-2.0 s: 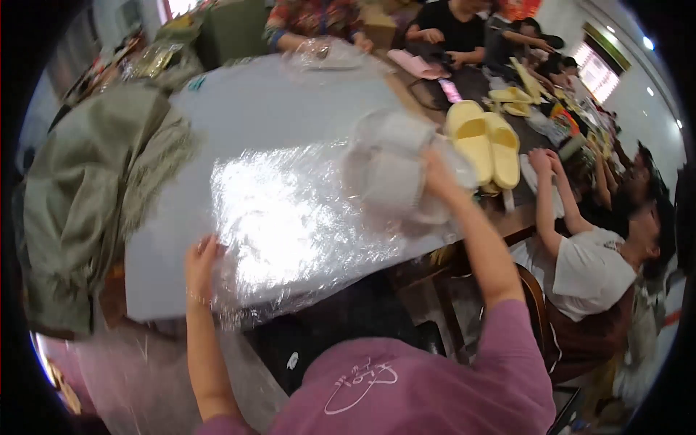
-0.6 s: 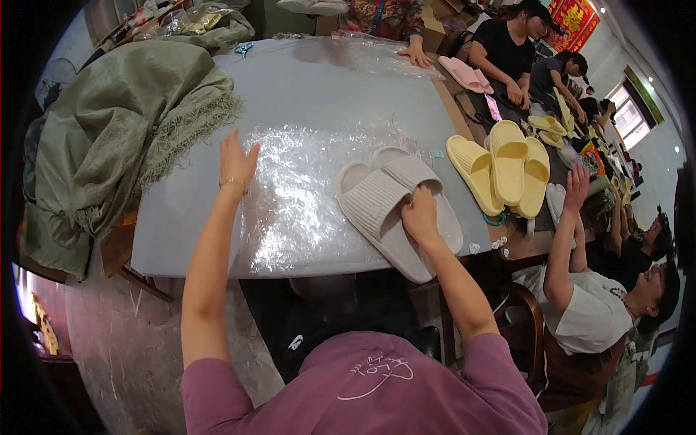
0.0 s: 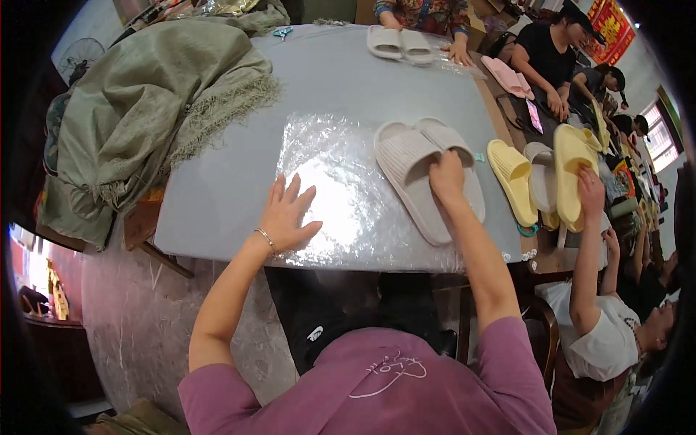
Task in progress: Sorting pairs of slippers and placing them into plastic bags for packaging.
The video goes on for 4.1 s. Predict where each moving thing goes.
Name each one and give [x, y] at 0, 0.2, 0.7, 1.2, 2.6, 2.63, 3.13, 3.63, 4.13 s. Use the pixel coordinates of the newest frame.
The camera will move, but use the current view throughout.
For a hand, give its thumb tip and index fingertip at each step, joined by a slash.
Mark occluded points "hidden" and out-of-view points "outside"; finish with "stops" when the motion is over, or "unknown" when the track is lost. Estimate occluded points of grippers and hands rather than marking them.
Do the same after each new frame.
pair of light gray slippers: [428, 174] [413, 190] [410, 199] [373, 197] [355, 178] stops
frayed green woven sack: [147, 114] [147, 114] [147, 114] [147, 114] [147, 114] [147, 114] [148, 118] [128, 100] [129, 110]
left hand: [315, 224]/[310, 188] [301, 143]/[280, 125] [303, 155]/[298, 135] [306, 208]/[293, 173] [150, 346]/[143, 340] [146, 348]/[140, 342] [102, 212]/[87, 192] unknown
right hand: [435, 165]/[440, 159] [426, 189]/[427, 176] [414, 200]/[414, 190] [374, 194]/[373, 184] [200, 243]/[212, 244] [191, 235]/[203, 238] [159, 136]/[171, 144] unknown

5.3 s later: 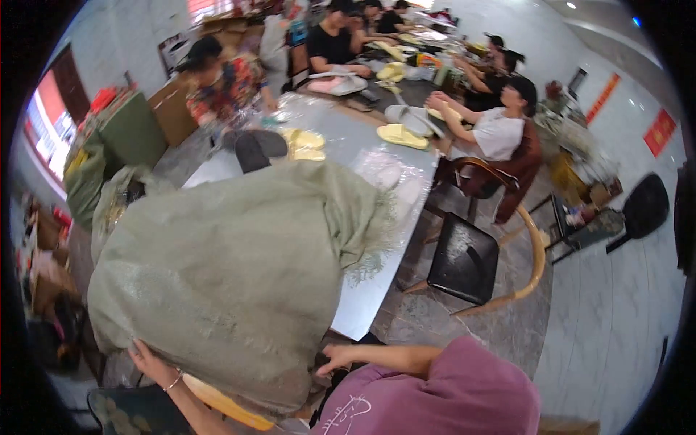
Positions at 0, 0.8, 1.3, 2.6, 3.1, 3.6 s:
frayed green woven sack: [234, 272] [263, 247] [243, 252] [242, 206] [293, 125] [310, 170]
left hand: [135, 339]/[134, 330] [269, 206]/[261, 210] [206, 219]/[207, 204] [233, 209]/[176, 172] [256, 227]/[233, 243] [207, 194]/[109, 198]
right hand: [319, 376]/[320, 355] [292, 356]/[273, 361] [263, 334]/[257, 332] outside unknown

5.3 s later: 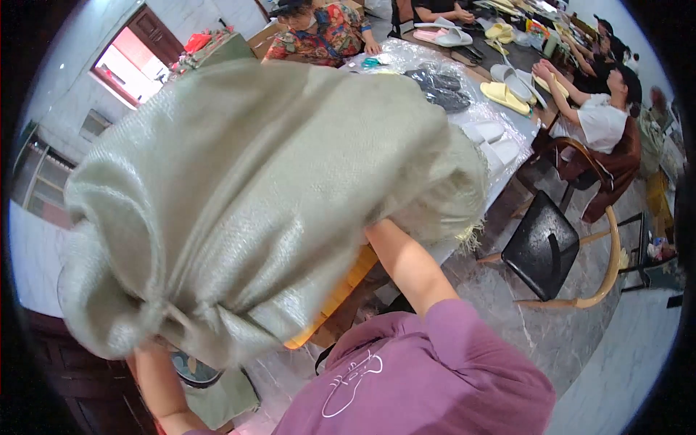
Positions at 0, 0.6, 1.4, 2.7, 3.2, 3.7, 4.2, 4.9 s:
frayed green woven sack: [261, 201] [309, 200] [326, 182] [267, 246] [267, 257] [268, 262] [268, 272] [277, 278]
bagged pair of black slippers: hidden hidden hidden hidden [279, 179] [296, 196] [294, 181] [387, 139]
left hand: [141, 259]/[118, 235] [242, 320]/[246, 319] [265, 131]/[265, 128] [222, 214]/[224, 212] [225, 253]/[225, 251] [220, 270]/[224, 265] [206, 272]/[208, 266] [211, 276]/[205, 269]
right hand: [360, 191]/[348, 182] [290, 216]/[281, 209] [333, 204]/[328, 199] [232, 259]/[222, 255] [315, 238]/[307, 231] [305, 225]/[301, 194] [319, 190]/[330, 185] [411, 234]/[403, 217]

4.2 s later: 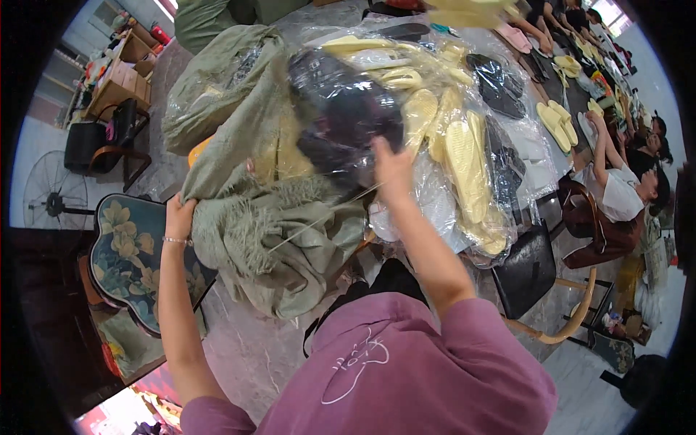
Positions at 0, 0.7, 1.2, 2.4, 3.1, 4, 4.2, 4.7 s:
frayed green woven sack: [274, 212] [277, 218] [276, 204] [279, 224] [287, 201] [279, 202] [277, 206] [274, 213]
bagged pair of black slippers: [346, 117] [465, 120] stops
bagged pair of yellow slippers: [283, 152] [283, 152] [301, 157] [288, 159] [514, 57] [490, 72] stops
left hand: [198, 197]/[201, 189] [199, 198]/[193, 188] [267, 214]/[258, 193] [220, 230]/[204, 211] [236, 222]/[215, 200] [218, 173]/[185, 163] [262, 215]/[226, 184] [221, 249]/[219, 244]
right hand: [381, 142]/[391, 141] [461, 232]/[456, 209] [307, 161]/[327, 155] [300, 166]/[293, 156] [529, 115]/[544, 85] [320, 173]/[309, 167] [293, 169]/[282, 154] [282, 188]/[273, 174]

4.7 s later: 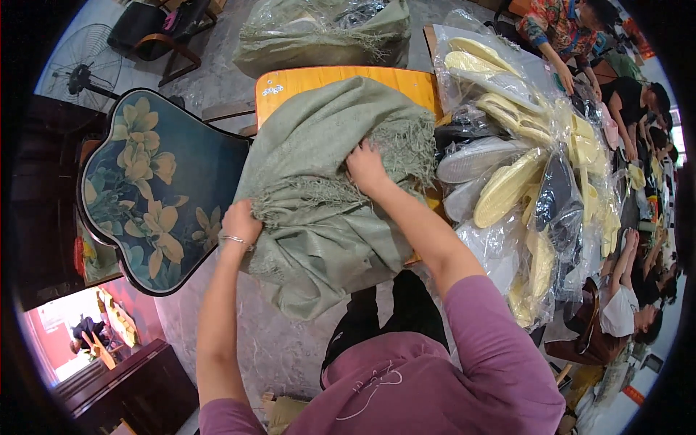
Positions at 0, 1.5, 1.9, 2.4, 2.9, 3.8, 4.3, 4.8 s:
frayed green woven sack: [332, 196] [411, 218] [436, 225] [281, 217] [270, 263] [399, 283] outside outside
bagged pair of light gray slippers: hidden [614, 178] [586, 206] stops
left hand: [252, 214]/[250, 206] [269, 186]/[291, 163] [301, 173]/[315, 153] [169, 267]/[172, 233] [217, 346]/[220, 316] [199, 274]/[217, 279] outside outside/[484, 434]
right hand: [350, 169]/[345, 148] [582, 221]/[579, 202] [566, 212]/[561, 203] [351, 296]/[396, 226] [255, 314]/[237, 294] [403, 398]/[434, 385] outside outside

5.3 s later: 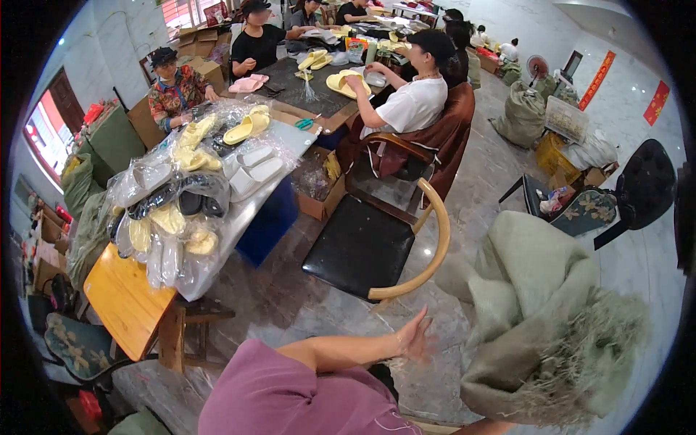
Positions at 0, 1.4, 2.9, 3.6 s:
frayed green woven sack: [538, 321] [544, 183] [536, 110] [516, 76]
left hand: [430, 308]/[442, 325] [536, 178]/[532, 182] [482, 97]/[482, 104] [480, 79]/[480, 82]
right hand: [531, 370]/[534, 359] [545, 198]/[546, 196] [541, 112]/[543, 115] [520, 80]/[522, 81]

